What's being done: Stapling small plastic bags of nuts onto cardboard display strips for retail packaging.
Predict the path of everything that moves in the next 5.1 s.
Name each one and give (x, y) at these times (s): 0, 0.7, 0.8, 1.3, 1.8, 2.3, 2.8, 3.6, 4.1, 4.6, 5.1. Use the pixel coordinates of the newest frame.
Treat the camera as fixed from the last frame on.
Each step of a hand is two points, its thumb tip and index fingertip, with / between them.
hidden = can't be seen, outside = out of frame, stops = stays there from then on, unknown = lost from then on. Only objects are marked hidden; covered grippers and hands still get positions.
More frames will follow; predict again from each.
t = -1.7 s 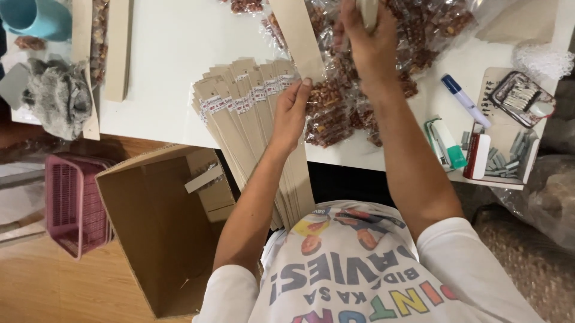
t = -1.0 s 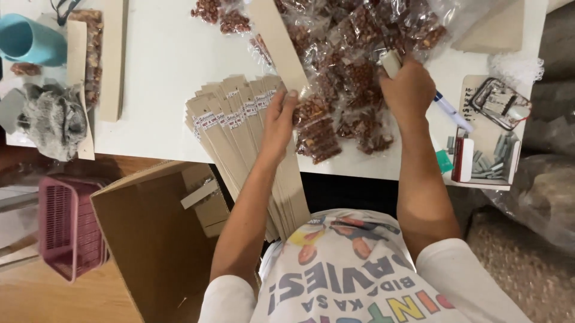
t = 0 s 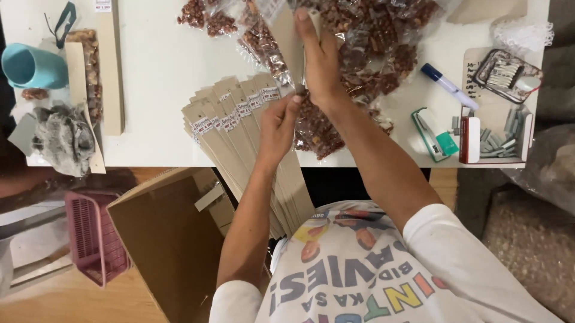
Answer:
beige stapler: (313, 25) (315, 50) (313, 43) (298, 32) (334, 11) (345, 18) (350, 55) (355, 39) (330, 15) (326, 41) (372, 28)
labeled cardboard display strip: (293, 49) (282, 59) (281, 61) (291, 59) (271, 71) (277, 75) (283, 78) (287, 75) (290, 75) (312, 73) (292, 81)
small plastic bag of nuts: (314, 112) (310, 119) (308, 120) (315, 123) (307, 111) (306, 117) (307, 118) (308, 120) (308, 123) (323, 124) (317, 126)
small plastic bag of nuts: hidden (303, 94) (303, 95) (307, 103) (295, 90) (296, 95) (299, 94) (301, 103) (305, 110) (320, 111) (311, 114)
small plastic bag of nuts: hidden hidden hidden hidden hidden hidden hidden (316, 85) (300, 92) (318, 94) (299, 93)
left hand: (297, 99)/(294, 124) (258, 81)/(269, 72) (280, 81)/(302, 84) (292, 90)/(289, 115) (267, 82)/(264, 74) (271, 84)/(272, 79) (274, 82)/(269, 76) (279, 81)/(285, 71) (283, 78)/(293, 98) (305, 90)/(314, 84) (276, 75)/(274, 65)
right hand: (302, 21)/(284, 32) (298, 61)/(305, 57) (293, 60)/(304, 56) (297, 12)/(279, 42) (327, 12)/(328, 1) (341, 14)/(348, 8) (356, 44)/(352, 37) (328, 64)/(329, 58) (301, 12)/(308, 26) (326, 16)/(304, 48) (340, 52)/(341, 51)

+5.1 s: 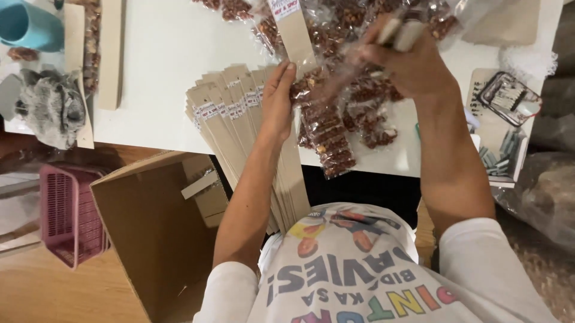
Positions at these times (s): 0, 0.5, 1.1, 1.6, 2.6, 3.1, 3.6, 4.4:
beige stapler: (402, 32) (345, 10) (376, 41) (334, 22) (414, 32) (420, 54) outside (358, 43)
labeled cardboard display strip: (307, 76) (320, 74) (306, 83) (311, 78) (85, 242) (192, 168) stops
small plastic bag of nuts: (312, 90) (327, 100) (317, 103) (318, 103) hidden hidden hidden hidden
small plastic bag of nuts: (337, 81) (324, 80) (312, 83) (315, 88) hidden hidden hidden hidden
small plastic bag of nuts: hidden hidden hidden (309, 67) (57, 250) hidden hidden hidden
left hand: (293, 68)/(290, 58) (302, 63)/(304, 91) (286, 63)/(281, 58) (286, 53)/(300, 50) (11, 261)/(43, 240) (146, 172)/(159, 161) (294, 201)/(270, 174) (293, 202)/(275, 178)
right hand: (366, 52)/(366, 52) (321, 12)/(325, 25) (383, 32)/(391, 26) (314, 32)/(336, 40) (391, 91)/(374, 45) (393, 50)/(400, 53) outside (353, 55)/(347, 24)

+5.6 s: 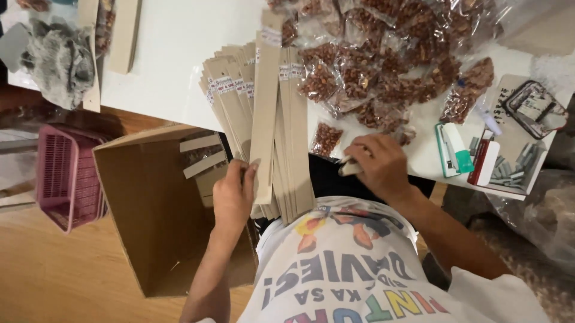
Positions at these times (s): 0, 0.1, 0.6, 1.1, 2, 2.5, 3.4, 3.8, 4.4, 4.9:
beige stapler: (352, 166) (338, 172) (333, 139) (362, 93) (390, 55) (362, 65) (344, 63) (361, 179) (351, 92) (361, 51)
labeled cardboard display strip: (266, 103) (264, 94) (270, 74) (272, 29) (273, 14) (313, 30) (339, 44) (287, 39) (317, 41) (317, 42)
small plastic bag of nuts: hidden hidden hidden hidden (309, 100) (328, 111) (321, 105) (315, 113) hidden hidden
small plastic bag of nuts: hidden hidden hidden hidden (353, 146) (353, 146) (353, 146) (353, 146) (339, 129) (366, 121)
left hand: (257, 169)/(249, 173) (252, 169)/(249, 173) (257, 157)/(259, 153) (284, 100)/(289, 91) (285, 81)/(289, 81) (316, 93)/(322, 81) (320, 110)/(305, 80) (301, 99)/(303, 87) (300, 90)/(314, 96) (317, 101)/(323, 109)
right hand: (346, 152)/(348, 150) (334, 161)/(338, 161) (332, 128)/(332, 125) (365, 86)/(367, 82) (372, 51)/(383, 51) (334, 77)/(347, 59) (357, 34)/(326, 67) (370, 160)/(362, 157) (334, 105)/(343, 94) (355, 41)/(330, 50)

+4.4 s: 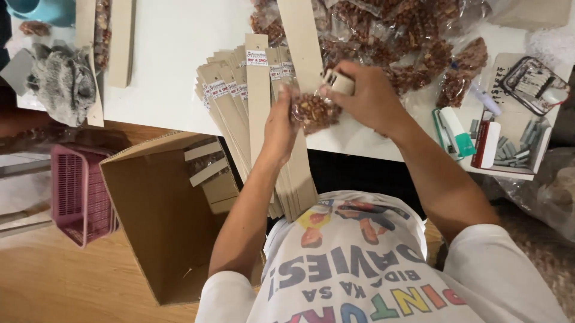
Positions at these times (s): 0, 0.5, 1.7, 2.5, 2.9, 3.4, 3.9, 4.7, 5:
beige stapler: (340, 83) (343, 39) (349, 33) (361, 46) (323, 59) (315, 14) outside (315, 18) (324, 17)
labeled cardboard display strip: (301, 36) (300, 36) (305, 37) (287, 39) (288, 45) (286, 35) (263, 30) (293, 42) (274, 43)
small plastic bag of nuts: hidden hidden (326, 112) (318, 124) (319, 123) (311, 118) (313, 124) (322, 126) (319, 132)
small plastic bag of nuts: (314, 111) (337, 99) (339, 91) (319, 110) hidden hidden hidden hidden hidden
small plastic bag of nuts: hidden hidden hidden (343, 71) (314, 96) (309, 102) (302, 96) hidden hidden
small plastic bag of nuts: hidden hidden hidden hidden hidden hidden (318, 42) (314, 100) (305, 91)
left hand: (288, 85)/(304, 91) (307, 94)/(313, 103) (305, 84)/(311, 103) (295, 87)/(290, 80) (301, 83)/(309, 79) (300, 88)/(297, 109) (282, 79)/(288, 75) (300, 84)/(292, 108) (283, 75)/(284, 65)
right hand: (324, 97)/(332, 86) (334, 29)/(313, 42) (341, 22)/(320, 31) (335, 56)/(339, 68) (309, 69)/(310, 64) (302, 8)/outside (327, 13)/(338, 26) outside/(289, 32) (336, 24)/(331, 9)

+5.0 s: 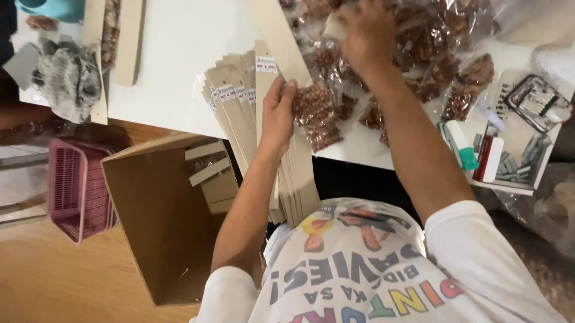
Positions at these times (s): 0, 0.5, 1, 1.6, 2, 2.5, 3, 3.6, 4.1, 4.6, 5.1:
beige stapler: (336, 26) (345, 11) (340, 60) (325, 43) (351, 52) (336, 48) (338, 36) (342, 39) (337, 32) (404, 56) (353, 25)
labeled cardboard display strip: (286, 49) (281, 49) (305, 52) (306, 51) (291, 59) (303, 58) (321, 56) (314, 54) (323, 61) (313, 67) (327, 71)
small plastic bag of nuts: (325, 140) (327, 142) (328, 143) (330, 145) (332, 148) (333, 151) (341, 152) (339, 154) (344, 159) (351, 163) (351, 165)
small plastic bag of nuts: hidden hidden (326, 100) (322, 102) (314, 100) (324, 114) hidden hidden hidden hidden hidden
small plastic bag of nuts: hidden hidden hidden hidden hidden (317, 92) (332, 95) (333, 110) hidden hidden hidden
small plastic bag of nuts: hidden hidden hidden hidden hidden hidden hidden (326, 86) (332, 95) (323, 89) (336, 100)
left hand: (294, 82)/(294, 71) (291, 86)/(281, 79) (293, 78)/(309, 72) (305, 92)/(294, 116) (291, 83)/(281, 76) (299, 76)/(312, 85) (318, 87)/(325, 77) (288, 69)/(303, 88) (319, 84)/(310, 109) (305, 69)/(297, 65) (314, 64)/(328, 76)
right hand: (348, 33)/(344, 18) (344, 14)/outside (324, 73)/(325, 53) (326, 14)/(315, 47) (357, 53)/(364, 36) (319, 63)/(322, 58) (348, 1)/(317, 23) (324, 52)/(329, 39) outside/(341, 38) (408, 41)/(415, 37) (326, 42)/(341, 34)

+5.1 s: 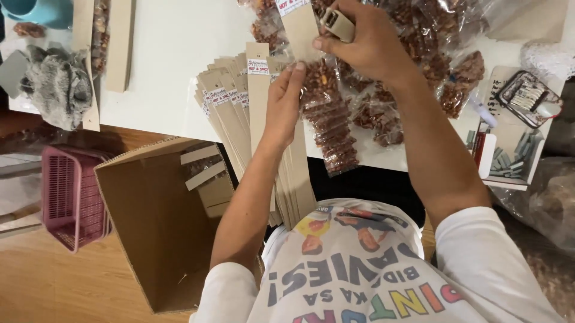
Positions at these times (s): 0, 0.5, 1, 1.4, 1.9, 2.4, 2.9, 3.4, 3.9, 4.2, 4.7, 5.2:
beige stapler: (339, 25) (329, 21) outside outside (334, 8) (329, 22) (363, 117) (362, 120) (345, 103) (333, 91) (412, 91) hidden
labeled cardboard display strip: (314, 72) (319, 65) (301, 76) (303, 77) (314, 73) (325, 76) (268, 84) (277, 92) (265, 78) (210, 100) (121, 202) (184, 162)
small plastic bag of nuts: (342, 165) (346, 163) (345, 166) (345, 166) (345, 166) (345, 166) (347, 162) (350, 162) (329, 146) hidden hidden hidden
small plastic bag of nuts: (319, 77) (325, 85) (303, 76) (305, 75) (318, 86) hidden hidden hidden hidden hidden hidden hidden
small plastic bag of nuts: hidden hidden hidden hidden (316, 62) (327, 78) (239, 53) (249, 61) (252, 61) (200, 93) (137, 202) hidden
left hand: (301, 66)/(317, 77) (314, 79)/(309, 99) (282, 58)/(279, 53) (285, 57)/(281, 49) (297, 50)/(305, 68) (317, 71)/(328, 61) (209, 41)/(223, 51) (226, 53)/(237, 61) (227, 56)/(240, 67) (170, 95)/(188, 105) (115, 209)/(122, 205) (158, 177)/(172, 171)
right hand: (313, 43)/(327, 34) outside outside outside (309, 25)/(316, 13) outside/(315, 12) (362, 115)/(328, 122) (353, 134)/(344, 122) (326, 122)/(346, 115) (306, 106)/(300, 98) (394, 76)/(391, 78) (389, 10)/(387, 7)

